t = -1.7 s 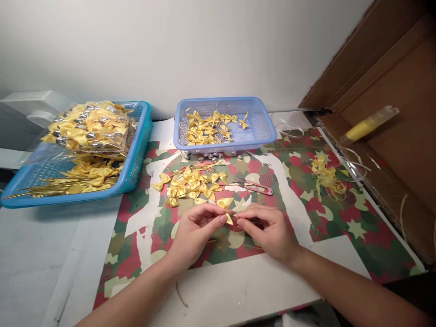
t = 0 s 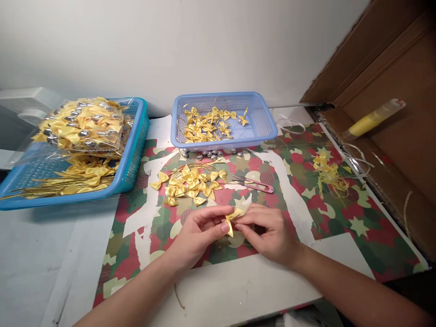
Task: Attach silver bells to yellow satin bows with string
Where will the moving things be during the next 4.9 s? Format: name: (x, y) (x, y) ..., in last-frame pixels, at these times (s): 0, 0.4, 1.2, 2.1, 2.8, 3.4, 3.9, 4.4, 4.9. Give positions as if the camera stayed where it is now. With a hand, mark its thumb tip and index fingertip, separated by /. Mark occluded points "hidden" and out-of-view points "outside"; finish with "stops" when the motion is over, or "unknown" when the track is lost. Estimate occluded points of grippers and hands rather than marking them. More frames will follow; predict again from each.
right hand: (239, 224)/(233, 230) (240, 224)/(233, 230) (236, 225)/(229, 230) (237, 227)/(230, 234) (236, 215)/(232, 229) (239, 214)/(235, 230) (238, 214)/(234, 229) (238, 213)/(233, 226) (244, 209)/(238, 210)

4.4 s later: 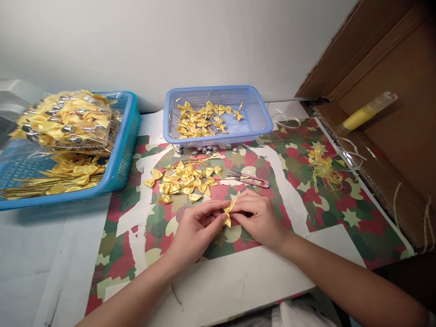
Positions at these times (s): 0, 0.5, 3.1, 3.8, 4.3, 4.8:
yellow satin bow: (228, 213) (229, 211) (218, 217) stops
thin gold string: hidden hidden (334, 206) (282, 218) (258, 213) (257, 208)
left hand: (229, 215)/(233, 205) (230, 213)/(234, 203) (211, 220)/(214, 209) (191, 194)/(195, 189) (225, 162)/(234, 156) (249, 154)/(252, 152)
right hand: (234, 209)/(229, 222) (239, 204)/(234, 205) unknown

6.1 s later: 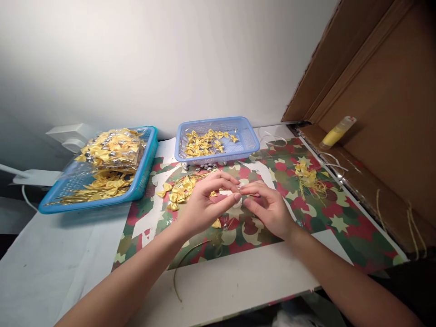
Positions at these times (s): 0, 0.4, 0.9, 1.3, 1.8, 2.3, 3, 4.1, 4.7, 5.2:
yellow satin bow: (217, 223) (219, 214) (224, 216) (221, 217) (210, 204) (216, 208) (222, 210) stops
small silver bell: (233, 211) (228, 228) (282, 234) (244, 234) (213, 235) (215, 228) (218, 227) hidden hidden hidden
thin gold string: (239, 195) (243, 215) (303, 225) (332, 211) (272, 218) (234, 215) (233, 217) hidden hidden hidden
left hand: (241, 195)/(240, 199) (226, 210)/(221, 208) (222, 218)/(219, 216) (222, 219)/(220, 219) (219, 212)/(216, 208) (218, 214)/(219, 213) (224, 215)/(223, 217) (224, 214)/(216, 222) (226, 215)/(219, 221) (226, 217)/(219, 220)
right hand: (244, 198)/(238, 196) (262, 195)/(256, 196) (429, 174)/(410, 179) unknown

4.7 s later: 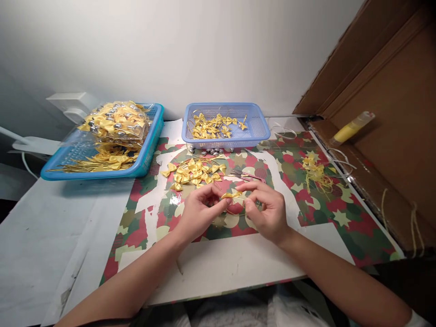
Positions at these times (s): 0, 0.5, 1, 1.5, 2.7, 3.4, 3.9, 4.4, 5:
yellow satin bow: (232, 194) (230, 195) (232, 197) (233, 197) (231, 200) (232, 198) (230, 200) (222, 188) (223, 190)
thin gold string: hidden hidden hidden hidden (241, 204) hidden hidden hidden (241, 173)
left hand: (232, 198)/(223, 204) (231, 200)/(224, 202) (234, 198)/(224, 202) (235, 199)/(223, 203) (228, 204)/(225, 209) (225, 204)/(224, 209) (225, 200)/(224, 210) (220, 193)/(221, 202) (217, 190)/(219, 195)
right hand: (248, 199)/(249, 214) (246, 200)/(249, 215) (248, 201)/(249, 217) (248, 204)/(251, 218) (246, 207)/(244, 220) (238, 208)/(238, 204) (235, 195)/(229, 198) (226, 182)/(225, 186) (264, 109)/(270, 122)

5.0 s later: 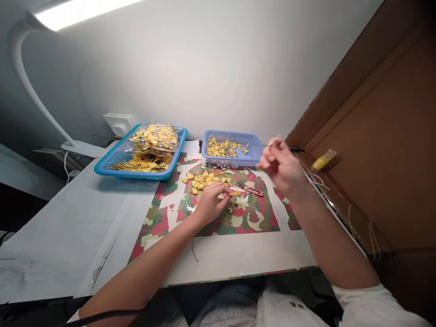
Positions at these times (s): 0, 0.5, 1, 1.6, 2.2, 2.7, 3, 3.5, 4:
yellow satin bow: (234, 193) (235, 191) (233, 196) (238, 195) (235, 201) (239, 219) (241, 227) (244, 229) (246, 228)
small silver bell: (231, 210) (232, 204) (232, 199) (237, 200) hidden hidden hidden hidden hidden
thin gold string: (251, 177) (314, 154) (243, 195) (246, 191) (301, 157) (264, 166) (247, 176) (244, 180) (243, 180)
left hand: (229, 193)/(230, 197) (232, 195)/(230, 197) (234, 196)/(229, 196) (239, 199)/(235, 197) (235, 198)/(234, 199) (234, 224)/(236, 230) (245, 233)/(237, 226) (243, 231)/(242, 231) (248, 232)/(242, 228)
right hand: (268, 141)/(270, 149) (409, 90)/(433, 100) (241, 192)/(241, 195) (252, 188)/(248, 190) (353, 103)/(354, 106) (281, 121)/(282, 123) (256, 132)/(257, 129) (243, 135)/(243, 134) unknown

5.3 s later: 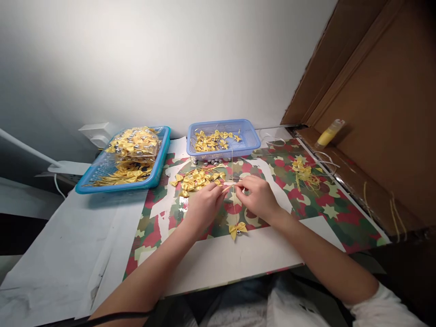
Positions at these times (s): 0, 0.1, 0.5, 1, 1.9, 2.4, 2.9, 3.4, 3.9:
thin gold string: (232, 184) (232, 185) (232, 189) (232, 201) (231, 184) (230, 205) stops
pink thread snips: (231, 180) (231, 180) (231, 180) (231, 180) (255, 177) (227, 192) (224, 195) (223, 194) (249, 168)
left hand: (226, 191)/(222, 198) (223, 190)/(219, 200) (219, 187)/(225, 188) (227, 190)/(227, 191) (221, 185)/(221, 190) (212, 184)/(211, 180) stops
right hand: (238, 188)/(236, 194) (239, 187)/(234, 193) (232, 193)/(232, 193) (229, 195)/(232, 196) (257, 177)/(262, 180) (232, 194)/(233, 209) (229, 201)/(231, 213) (229, 200)/(231, 213) (253, 176)/(253, 178)

